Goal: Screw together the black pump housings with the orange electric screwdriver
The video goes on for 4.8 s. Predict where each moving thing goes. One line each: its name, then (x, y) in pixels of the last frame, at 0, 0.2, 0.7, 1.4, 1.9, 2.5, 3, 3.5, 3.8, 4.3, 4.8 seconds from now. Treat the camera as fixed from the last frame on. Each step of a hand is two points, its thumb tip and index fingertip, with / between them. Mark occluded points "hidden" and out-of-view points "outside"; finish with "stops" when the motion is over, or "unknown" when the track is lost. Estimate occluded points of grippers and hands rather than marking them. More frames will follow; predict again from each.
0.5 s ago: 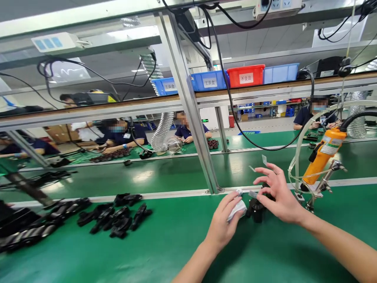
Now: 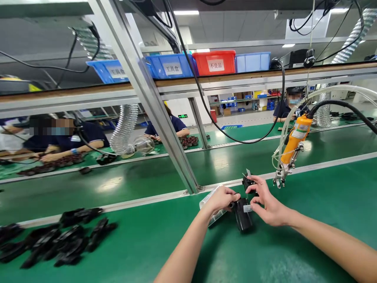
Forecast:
black pump housing: (243, 214) (243, 214) (244, 213) (244, 214) (251, 232) (248, 250) (245, 269) (245, 269) (245, 269) hidden hidden
black pump housing: (249, 182) (249, 182) (249, 182) (249, 182) (249, 182) (245, 189) (246, 194) (245, 192) (249, 188) (233, 164) (249, 165)
black pump housing: (263, 190) (263, 190) (263, 190) (263, 190) (263, 190) hidden hidden hidden hidden (262, 189) (252, 185)
left hand: (245, 195)/(238, 203) (246, 196)/(239, 202) (245, 196)/(240, 203) (242, 197)/(239, 203) (257, 212)/(255, 211) (247, 174)/(247, 172) (251, 179)/(252, 178) (251, 179)/(250, 177) (253, 178)/(252, 176) (241, 170)/(235, 159) (245, 176)/(246, 169)
right hand: (253, 206)/(251, 180) (249, 212)/(245, 184) (250, 214)/(243, 184) (252, 216)/(239, 193) (261, 194)/(261, 168) (254, 185)/(256, 170) (250, 195)/(251, 176) (250, 195)/(251, 176) (247, 199)/(255, 169) (261, 182)/(258, 168) (256, 175)/(259, 184)

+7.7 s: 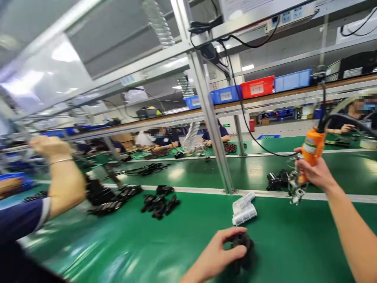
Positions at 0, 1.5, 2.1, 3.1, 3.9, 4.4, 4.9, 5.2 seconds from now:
orange electric screwdriver: hidden (297, 145) (362, 138) (286, 156) (334, 140) (315, 142) (308, 147) (344, 138)
black pump housing: (242, 250) (281, 208) (288, 218) (287, 219) (283, 212) (284, 212) (285, 212) (286, 214)
left hand: (243, 248)/(242, 230) (286, 208)/(285, 205) (298, 239)/(291, 209) (300, 236)/(295, 215) (288, 219)/(285, 204) (287, 218)/(283, 206) (287, 218)/(282, 205) (295, 233)/(285, 208)

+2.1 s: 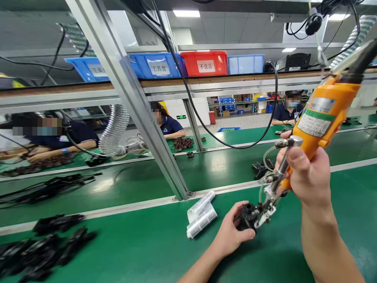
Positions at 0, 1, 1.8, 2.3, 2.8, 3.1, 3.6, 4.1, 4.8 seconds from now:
orange electric screwdriver: (312, 130) (240, 156) (289, 132) (271, 135) (262, 142) (298, 130) (274, 141) (272, 142) (250, 150)
left hand: (257, 235)/(250, 204) (258, 232)/(254, 209) (248, 217)/(244, 201) (247, 216)/(243, 203) (247, 216)/(242, 202) (254, 228)/(245, 205) (259, 229)/(253, 214) (258, 229)/(252, 209) (258, 230)/(252, 205)
right hand: (284, 147)/(282, 140) (216, 178)/(234, 170) (260, 142)/(267, 140) (242, 153)/(253, 147) (237, 159)/(249, 154) (261, 151)/(272, 142) (245, 157)/(251, 151) (246, 159)/(252, 151) (227, 174)/(242, 170)

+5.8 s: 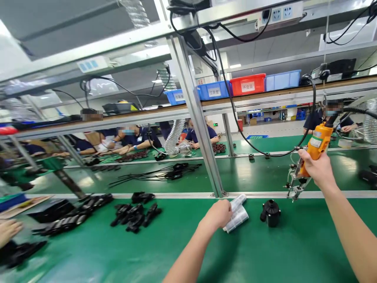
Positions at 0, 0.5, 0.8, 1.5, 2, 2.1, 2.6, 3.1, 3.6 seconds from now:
orange electric screwdriver: (315, 151) (331, 158) stops
white label roll: (237, 215) (237, 215) (229, 212) (230, 213) (232, 213) (233, 213) stops
black pump housing: (271, 213) (271, 213) (271, 213) (271, 213) (271, 213) (271, 213) (285, 226) (290, 231) (285, 229)
left hand: (230, 214)/(228, 218) (236, 229)/(232, 222) (231, 218)/(225, 212) (231, 216)/(228, 214) (229, 214)/(222, 205) (239, 221)/(236, 207) (281, 225)/(276, 206) (286, 224)/(285, 217) (287, 225)/(286, 218)
right hand: (298, 151)/(304, 154) (277, 175)/(282, 164) (242, 209)/(239, 201) (241, 208)/(235, 209) (251, 200)/(246, 199) (267, 199)/(261, 199) (290, 221)/(292, 230) (285, 233)/(289, 241) (285, 237)/(290, 246)

